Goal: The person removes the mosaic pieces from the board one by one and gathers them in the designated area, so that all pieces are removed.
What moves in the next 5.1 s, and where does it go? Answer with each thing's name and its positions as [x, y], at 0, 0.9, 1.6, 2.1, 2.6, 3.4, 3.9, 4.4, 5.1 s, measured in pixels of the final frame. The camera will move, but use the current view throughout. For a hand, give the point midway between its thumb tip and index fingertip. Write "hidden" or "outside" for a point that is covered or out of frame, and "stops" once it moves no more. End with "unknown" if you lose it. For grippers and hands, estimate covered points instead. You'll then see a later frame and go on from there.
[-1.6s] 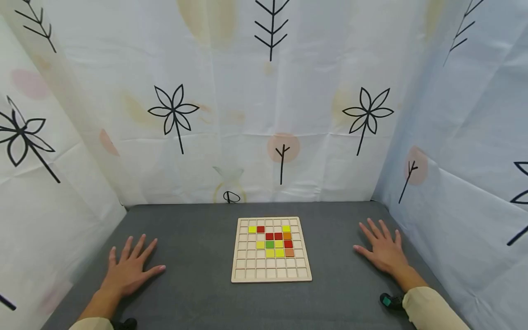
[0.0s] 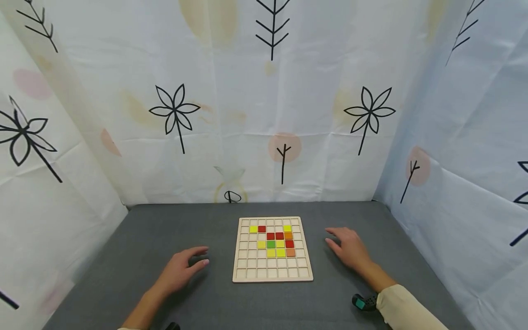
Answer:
left hand: [206, 256] [231, 258] [239, 266] stops
right hand: [326, 237] [303, 230] [287, 228] stops

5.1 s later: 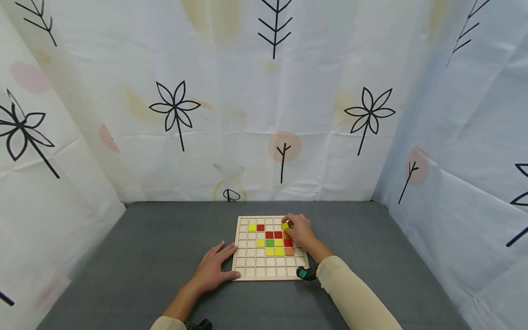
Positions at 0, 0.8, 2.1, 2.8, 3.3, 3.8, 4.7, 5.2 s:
yellow square mosaic tile: [285, 225] [290, 222] [310, 226] [313, 228] stops
right hand: [281, 227] [287, 225] [309, 227] [311, 230] [312, 230] [311, 229] [303, 229] [294, 230]

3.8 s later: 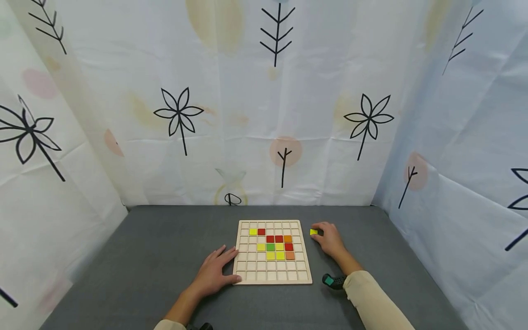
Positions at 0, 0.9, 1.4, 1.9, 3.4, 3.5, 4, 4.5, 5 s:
right hand: [312, 233] [303, 232] [295, 234] [288, 236] [285, 240] [285, 240] [286, 240] [286, 241] [288, 237]

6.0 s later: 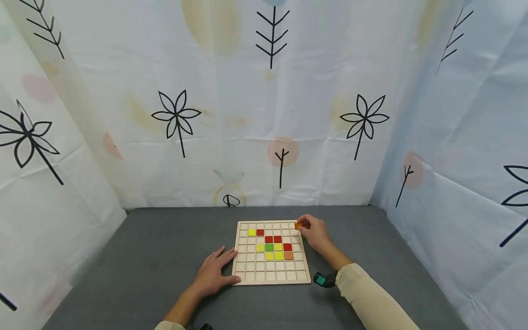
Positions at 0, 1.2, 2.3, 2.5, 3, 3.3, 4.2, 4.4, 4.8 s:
orange square mosaic tile: [299, 225] [315, 230] [323, 233] stops
right hand: [297, 227] [314, 231] [323, 234] [323, 234] [324, 234] [328, 231] [320, 234] [316, 235] [307, 237]

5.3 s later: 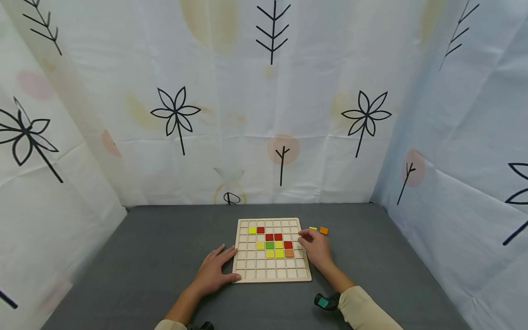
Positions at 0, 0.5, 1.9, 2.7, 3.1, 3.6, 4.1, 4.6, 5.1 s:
red square mosaic tile: [288, 245] [288, 245] [288, 244] [289, 244] [289, 245] [296, 242] [310, 237] [322, 235] [331, 231]
right hand: [298, 238] [291, 241] [288, 246] [289, 246] [290, 247] [297, 244] [311, 241] [323, 238] [332, 233]

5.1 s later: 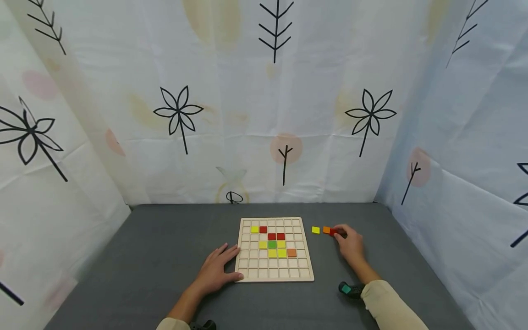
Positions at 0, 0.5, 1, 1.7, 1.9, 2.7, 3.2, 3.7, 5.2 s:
right hand: [335, 233] [337, 233] [338, 233] [329, 230] [323, 231] [304, 240] [295, 247] [291, 254] [291, 255]

